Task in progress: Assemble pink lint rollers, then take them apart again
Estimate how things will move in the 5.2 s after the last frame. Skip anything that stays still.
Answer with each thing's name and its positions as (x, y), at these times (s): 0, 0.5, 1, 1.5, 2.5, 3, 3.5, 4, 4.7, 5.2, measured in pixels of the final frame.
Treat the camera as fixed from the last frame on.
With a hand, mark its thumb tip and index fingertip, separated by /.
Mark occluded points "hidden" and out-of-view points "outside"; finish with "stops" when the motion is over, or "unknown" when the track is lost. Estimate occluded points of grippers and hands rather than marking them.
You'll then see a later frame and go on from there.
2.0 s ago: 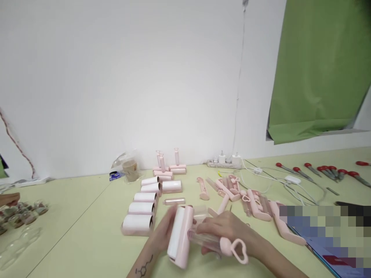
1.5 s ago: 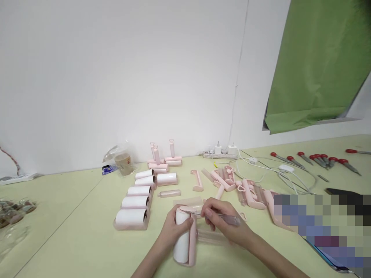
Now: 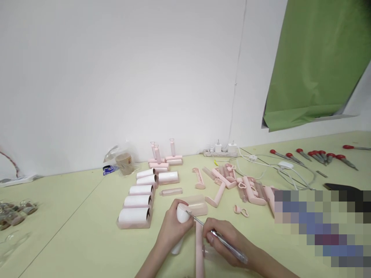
white lint roll: (180, 227) (181, 228) (180, 225) (180, 225) (190, 180) (183, 184) (173, 175) (200, 200) (192, 201) (173, 184)
clear pink roller cover: (196, 206) (196, 206) (196, 206) (196, 206) (196, 206) (196, 206) (196, 206) (200, 212) (190, 212) (173, 195)
clear-handled screwdriver: (223, 242) (226, 241) (226, 229) (223, 227) hidden hidden (193, 186) (226, 167) (223, 171) (221, 174)
left hand: (190, 219)/(187, 208) (191, 219)/(188, 210) (191, 211)/(181, 197) (190, 213)/(180, 201) (193, 174)/(180, 163) (186, 177)/(175, 162) (176, 173)/(158, 166) (203, 206)/(204, 189) (190, 209)/(194, 195) (178, 192)/(176, 178)
right hand: (209, 234)/(207, 241) (212, 235)/(211, 245) (211, 222)/(209, 230) (209, 219)/(208, 229) (185, 200)/(186, 180) (186, 204)/(187, 184) (188, 189)/(188, 192) (223, 164)/(216, 164) (171, 182)/(171, 180) (223, 175)/(227, 178)

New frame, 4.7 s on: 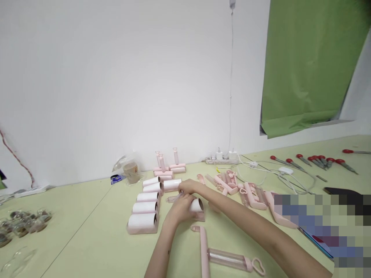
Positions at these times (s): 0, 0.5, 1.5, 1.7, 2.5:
white lint roll: (195, 205) (177, 190) stops
pink lint roller frame: (204, 252) (204, 252) (191, 227) (192, 231) (181, 211)
clear roller handle with heart loop: (232, 260) (232, 260) (206, 237) (210, 241) (227, 187)
clear pink roller cover: (194, 215) (178, 200) stops
clear-handled screwdriver: (223, 177) (223, 180) (206, 238) (211, 243) hidden
left hand: (194, 214)/(198, 201) (182, 198)/(180, 184) (198, 221)/(188, 211) (200, 223)/(193, 211) (185, 199)/(183, 203)
right hand: (176, 188)/(176, 187) (224, 181)/(228, 184) (203, 238)/(204, 229) (200, 242)/(206, 241) (223, 187)/(221, 186)

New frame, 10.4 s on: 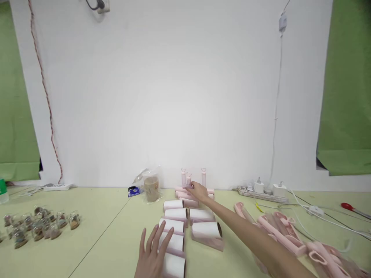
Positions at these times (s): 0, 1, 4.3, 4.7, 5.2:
clear-handled screwdriver: (190, 187) (325, 251) hidden outside outside
white lint roll: hidden (264, 235) hidden outside outside
pink lint roller frame: (188, 197) (260, 226) outside stops
clear roller handle with heart loop: (188, 182) (314, 229) hidden outside outside
clear pink roller cover: (190, 203) (250, 273) (269, 265) stops
left hand: (178, 270)/(172, 232) outside/(223, 237) unknown
right hand: (187, 186)/(190, 186) (292, 230)/(285, 227) unknown

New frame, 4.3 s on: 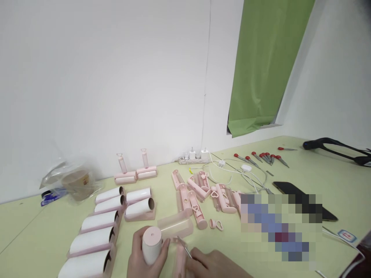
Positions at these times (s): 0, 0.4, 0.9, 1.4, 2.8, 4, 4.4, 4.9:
clear-handled screwdriver: hidden (214, 252) (195, 251) (193, 224) hidden hidden hidden hidden
white lint roll: hidden (162, 249) (172, 257) (152, 240) (169, 201) (160, 234) (139, 236) (135, 228)
pink lint roller frame: (181, 261) (181, 261) (181, 261) (181, 261) (181, 261) (181, 261) (176, 269) (206, 197)
clear roller handle with heart loop: hidden (214, 271) (214, 271) (214, 271) (214, 271) (210, 274) (215, 275) (221, 276)
clear pink roller cover: (175, 226) (175, 226) (175, 226) (175, 226) (175, 226) (159, 244) (139, 247) (135, 238)

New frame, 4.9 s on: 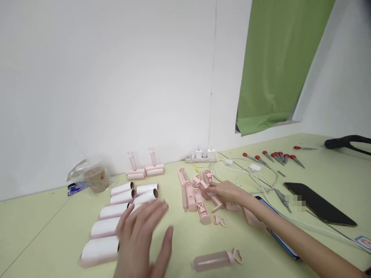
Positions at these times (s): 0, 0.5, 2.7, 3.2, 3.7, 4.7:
clear roller handle with heart loop: (216, 260) (208, 256) hidden hidden (192, 213) hidden
left hand: (159, 232)/(158, 207) (204, 247)/(197, 216) unknown
right hand: (219, 190)/(207, 191) (223, 267)/(215, 254) unknown

